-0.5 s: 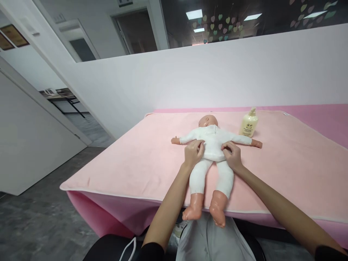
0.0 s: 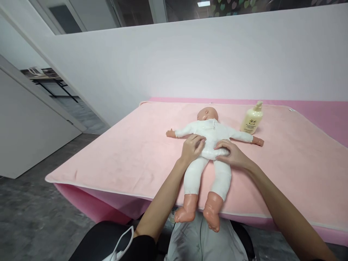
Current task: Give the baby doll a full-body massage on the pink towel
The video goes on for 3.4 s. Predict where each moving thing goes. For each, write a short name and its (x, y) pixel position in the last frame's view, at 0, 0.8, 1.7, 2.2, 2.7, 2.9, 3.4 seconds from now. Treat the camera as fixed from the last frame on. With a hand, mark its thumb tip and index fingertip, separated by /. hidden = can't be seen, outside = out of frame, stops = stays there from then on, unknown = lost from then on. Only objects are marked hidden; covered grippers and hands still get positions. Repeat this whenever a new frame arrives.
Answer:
left hand: (204, 140)/(207, 140) (207, 143)/(208, 144) (207, 138)/(210, 137) (207, 130)/(209, 126) (205, 130)/(206, 127) stops
right hand: (217, 156)/(215, 150) (215, 143)/(213, 141) (217, 135)/(216, 129) (217, 133)/(215, 132) (218, 133)/(216, 129) (217, 133)/(215, 130) (215, 129)/(216, 129)

